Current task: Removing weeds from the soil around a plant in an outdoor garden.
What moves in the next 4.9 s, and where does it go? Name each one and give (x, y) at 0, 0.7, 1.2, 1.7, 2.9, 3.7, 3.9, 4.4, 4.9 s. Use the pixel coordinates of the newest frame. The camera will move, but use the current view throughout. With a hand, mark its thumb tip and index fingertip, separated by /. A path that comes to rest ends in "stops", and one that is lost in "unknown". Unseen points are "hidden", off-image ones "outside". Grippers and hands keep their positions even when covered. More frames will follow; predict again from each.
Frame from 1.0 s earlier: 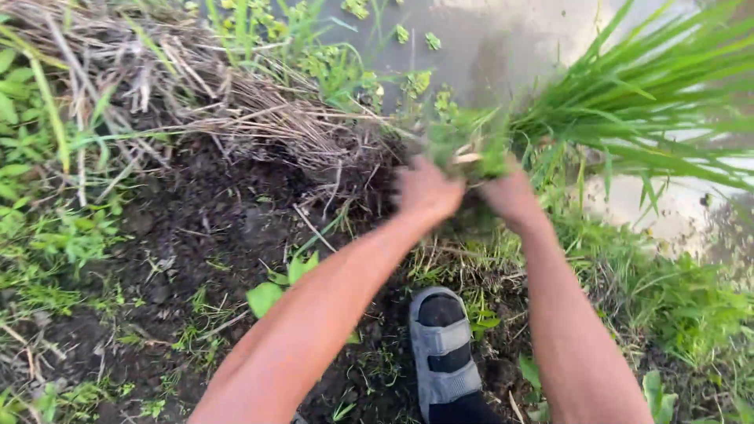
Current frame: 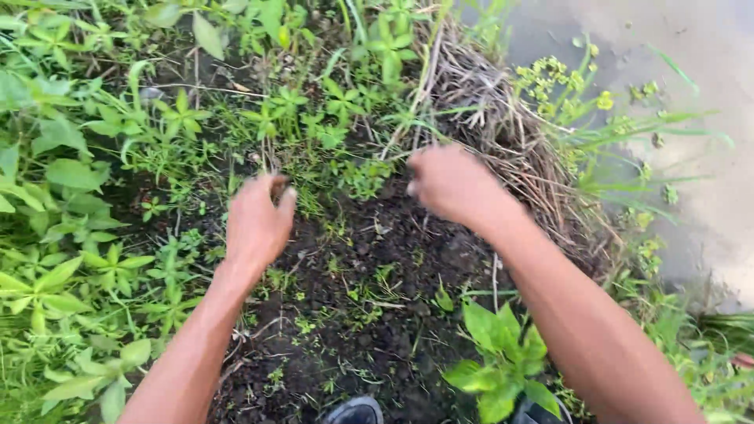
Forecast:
pile of dry straw: (516, 141) (516, 141) (516, 141) (456, 125) (508, 168) (547, 180) (545, 184) (508, 176) (508, 176)
long green grass stalk: (426, 71) (426, 71) (426, 71) (398, 88) (500, 196) (599, 206) (586, 197) (494, 151) (494, 151)
small green weed tuft: (363, 177) (340, 166) (379, 184) (326, 157) (390, 151) hidden hidden hidden hidden
bunch of leafy green weeds: (309, 112) (309, 112) (309, 112) (309, 112) (309, 112) (309, 112) (309, 112) (309, 112) (306, 139)
left hand: (288, 187)/(277, 177) (311, 180)/(322, 164) (370, 180)/(356, 152) (320, 170)/(323, 171) (373, 157)/(385, 155) (402, 201)/(412, 155) (374, 189)/(378, 183) (316, 174)/(259, 126) (277, 166)/(285, 162)
right hand: (421, 185)/(419, 161) (376, 189)/(360, 189) (425, 175)/(431, 165) (376, 162)/(378, 90) (484, 198)/(484, 191) (567, 230)/(524, 194) (598, 229)/(566, 197) (449, 144)/(428, 94) (353, 156)/(341, 152)

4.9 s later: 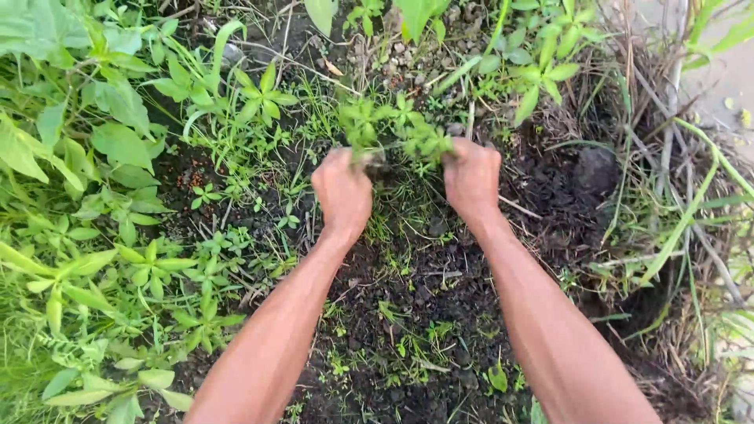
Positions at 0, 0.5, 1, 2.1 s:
bunch of leafy green weeds: (392, 130) (373, 129) (423, 149) (427, 224)
left hand: (357, 162)/(365, 156) (351, 151)/(357, 112) (379, 152)/(373, 115) (388, 254)/(384, 224)
right hand: (448, 151)/(434, 146) (384, 142)/(377, 118) (412, 180)/(413, 138) (421, 238)/(424, 226)

